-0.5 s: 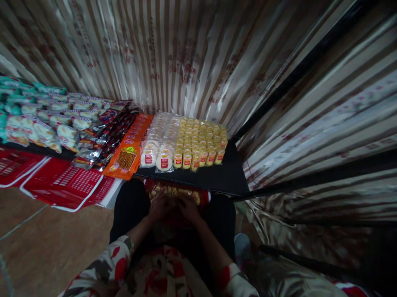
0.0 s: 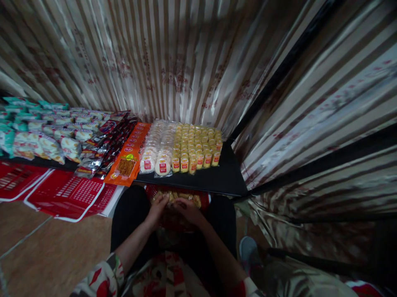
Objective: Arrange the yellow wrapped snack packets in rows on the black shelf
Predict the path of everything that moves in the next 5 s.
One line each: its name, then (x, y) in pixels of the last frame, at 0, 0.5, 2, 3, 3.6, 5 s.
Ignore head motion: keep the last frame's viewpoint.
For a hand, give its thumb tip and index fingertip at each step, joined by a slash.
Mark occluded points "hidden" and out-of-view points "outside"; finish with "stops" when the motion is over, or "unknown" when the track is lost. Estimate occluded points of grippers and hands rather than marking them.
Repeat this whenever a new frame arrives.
yellow wrapped snack packet: (172, 199) (176, 197) (229, 172) (224, 148) (221, 148) (221, 148)
left hand: (169, 194)/(170, 197) (175, 195)/(172, 188) (228, 185)/(232, 179) (232, 163)/(229, 158) (228, 164)/(226, 160) (216, 178)/(219, 174)
right hand: (175, 205)/(172, 202) (183, 200)/(181, 195) (229, 177)/(229, 171) (226, 152)/(225, 149) (222, 152)/(222, 149) (223, 164)/(221, 160)

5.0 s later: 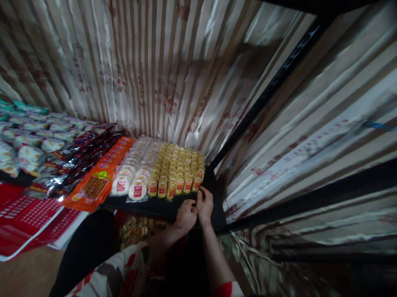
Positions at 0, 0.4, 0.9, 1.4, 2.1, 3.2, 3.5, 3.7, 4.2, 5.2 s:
left hand: (192, 208)/(196, 202) (181, 210)/(186, 204) (189, 202)/(193, 194) (198, 193)/(199, 187) (196, 189)/(197, 187) (197, 191)/(198, 188) (196, 191)/(197, 189) (196, 191)/(197, 189) (200, 207)/(205, 208) (141, 231)/(148, 228)

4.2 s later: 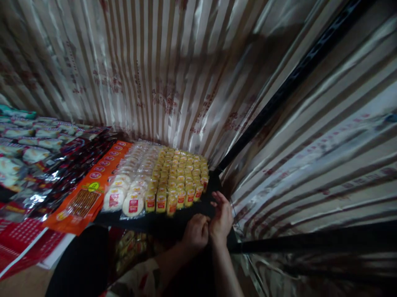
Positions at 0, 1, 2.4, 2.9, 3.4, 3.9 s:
yellow wrapped snack packet: hidden hidden (183, 242) (212, 204) (207, 188) (205, 187)
left hand: (205, 223)/(211, 223) (140, 249)/(148, 244) (184, 240)/(184, 227) (208, 226)/(208, 212) (205, 211)/(204, 200) (204, 210)/(202, 201)
right hand: (227, 202)/(218, 192) (146, 247)/(142, 245) (186, 249)/(185, 237) (214, 208)/(214, 204) (208, 191)/(208, 188) (206, 191)/(208, 186)

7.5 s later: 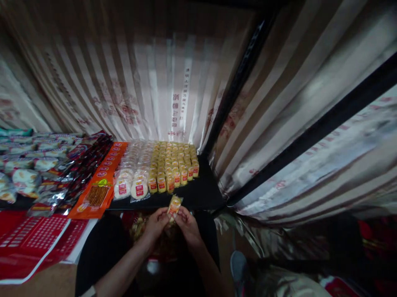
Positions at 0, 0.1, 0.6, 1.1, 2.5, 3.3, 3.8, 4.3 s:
yellow wrapped snack packet: (174, 207) (180, 203) (206, 181) (205, 157) (199, 152) stops
left hand: (174, 214)/(173, 210) (180, 212)/(178, 207) (198, 190)/(201, 183) (206, 171)/(205, 166) (202, 174)/(207, 165) unknown
right hand: (174, 214)/(173, 208) (180, 210)/(179, 203) (206, 184)/(208, 178) (208, 160)/(209, 155) (202, 157)/(201, 153) (167, 221)/(164, 221) (158, 226)/(154, 221) (159, 226)/(156, 224)

